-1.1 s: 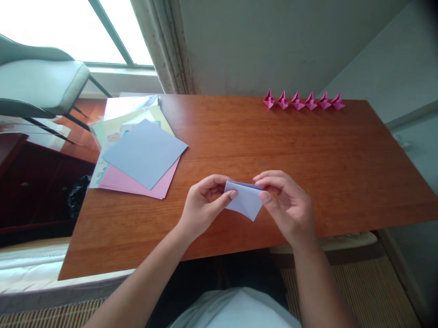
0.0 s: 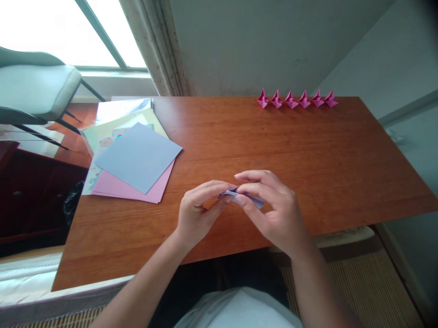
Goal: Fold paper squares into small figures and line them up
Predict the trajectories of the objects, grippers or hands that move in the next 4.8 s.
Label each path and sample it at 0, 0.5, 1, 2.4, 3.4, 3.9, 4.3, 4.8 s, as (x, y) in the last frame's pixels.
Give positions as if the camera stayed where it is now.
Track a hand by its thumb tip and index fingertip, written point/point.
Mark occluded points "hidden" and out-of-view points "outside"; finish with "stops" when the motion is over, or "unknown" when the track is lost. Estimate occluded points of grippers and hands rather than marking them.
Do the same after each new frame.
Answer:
folded light blue origami paper: (240, 196) (237, 203) (238, 202) (232, 200) (238, 194) (236, 196) (235, 198) (236, 202)
left hand: (233, 198)/(238, 193) (230, 196)/(238, 190) (229, 193)/(230, 186) (227, 186)/(228, 186) (233, 192)/(224, 188) (229, 190)/(222, 188) (229, 193)/(222, 192) (232, 197)/(229, 199)
right hand: (241, 196)/(237, 197) (242, 193)/(236, 197) (242, 195)/(240, 193) (240, 190)/(237, 193) (249, 189)/(246, 190) (249, 191)/(245, 192) (246, 195)/(241, 194) (238, 193)/(234, 194)

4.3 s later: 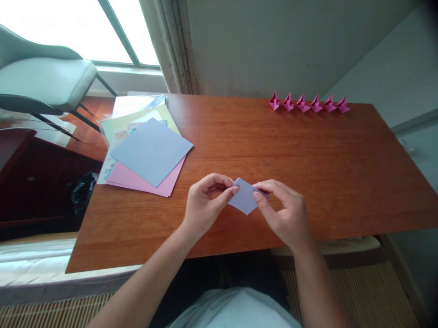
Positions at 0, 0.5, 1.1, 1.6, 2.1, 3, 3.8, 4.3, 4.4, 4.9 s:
folded light blue origami paper: (245, 196) (246, 200) (246, 203) (259, 201) (257, 200) (257, 198) (257, 198) (257, 197) (257, 199) (258, 202)
left hand: (240, 190)/(232, 190) (242, 195)/(238, 197) (243, 196)/(241, 198) (246, 198)/(242, 193) (245, 196)/(244, 195) (243, 194)/(238, 198) (243, 196)/(243, 193) (243, 198)/(243, 196) (243, 198)/(243, 196) (245, 199)/(245, 201)
right hand: (256, 194)/(251, 193) (248, 191)/(245, 192) (249, 191)/(249, 196) (260, 179)/(258, 181) (253, 185)/(254, 190) (255, 185)/(255, 189) (255, 186)/(255, 189) (255, 187)/(254, 188) (256, 186)/(253, 185) (258, 183)/(257, 187)

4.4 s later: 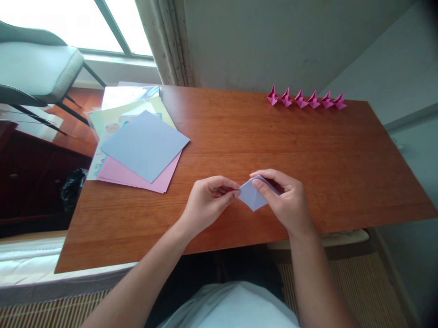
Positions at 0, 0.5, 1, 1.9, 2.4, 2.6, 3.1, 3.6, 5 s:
folded light blue origami paper: (255, 194) (255, 198) (253, 192) (245, 176) (243, 174) (244, 177) (243, 190) (241, 187) (236, 186)
left hand: (241, 193)/(241, 192) (243, 194)/(243, 197) (240, 190)/(238, 190) (232, 179)/(228, 180) (230, 176)/(225, 180) (231, 179)/(227, 182) (237, 185)/(235, 188) (229, 180)/(232, 181) (231, 199)/(237, 191)
right hand: (254, 181)/(251, 180) (255, 178)/(255, 182) (248, 183)/(249, 187) (241, 183)/(242, 181) (241, 183)/(242, 191) (253, 178)/(249, 185) (250, 177)/(248, 183) (252, 178)/(249, 183) (247, 191)/(239, 189)

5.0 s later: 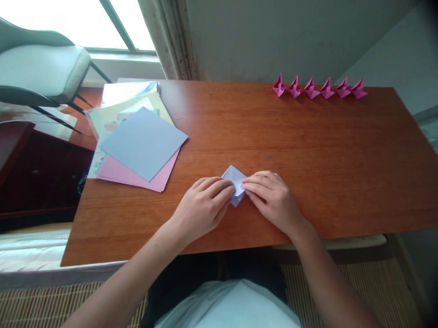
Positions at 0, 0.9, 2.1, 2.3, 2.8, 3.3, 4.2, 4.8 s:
left hand: (230, 199)/(237, 191) (234, 193)/(238, 192) (235, 182)/(233, 187) (236, 181)/(232, 188) (216, 189)/(223, 181) (218, 184)/(225, 177) (225, 181)/(233, 173) (226, 182)/(235, 174)
right hand: (248, 191)/(239, 188) (255, 191)/(249, 183) (248, 184)/(247, 186) (245, 182)/(243, 183) (244, 183)/(243, 186) (244, 183)/(242, 186) (240, 178)/(244, 183) (241, 176)/(244, 182)

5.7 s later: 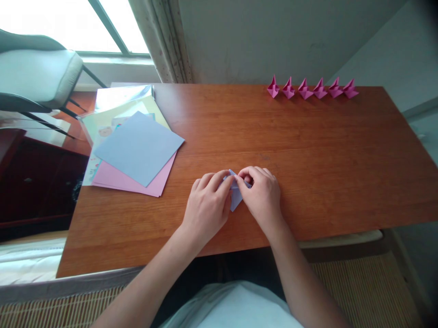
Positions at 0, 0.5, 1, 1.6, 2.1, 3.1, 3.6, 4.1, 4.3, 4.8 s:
left hand: (227, 193)/(236, 180) (241, 207)/(240, 182) (239, 207)/(238, 183) (230, 202)/(237, 182) stops
right hand: (238, 176)/(240, 182) (239, 176)/(239, 182) (237, 176)/(238, 181) (235, 177)/(235, 176) (236, 176)/(233, 172) (236, 176)/(233, 173) (253, 175)/(247, 173) (245, 182)/(242, 178) (248, 181)/(244, 176) (252, 184)/(244, 175)

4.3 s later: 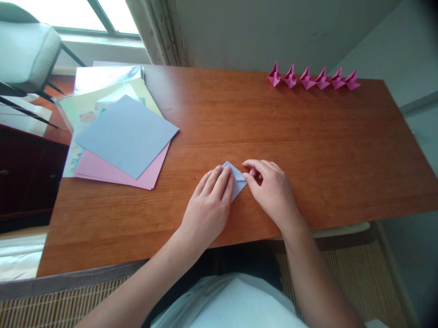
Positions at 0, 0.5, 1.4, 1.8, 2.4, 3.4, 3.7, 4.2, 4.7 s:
left hand: (226, 195)/(234, 176) (226, 194)/(233, 176) (246, 223)/(238, 179) (244, 223)/(239, 181) (219, 212)/(219, 182) (226, 208)/(229, 184) (227, 208)/(230, 185) (231, 210)/(230, 183) (232, 210)/(231, 182)
right hand: (246, 174)/(242, 168) (250, 176)/(242, 167) (239, 174)/(237, 177) (240, 174)/(237, 178) (240, 175)/(238, 179) (246, 177)/(244, 171) (242, 178)/(244, 174) (244, 176)/(244, 178) (237, 177)/(244, 178)

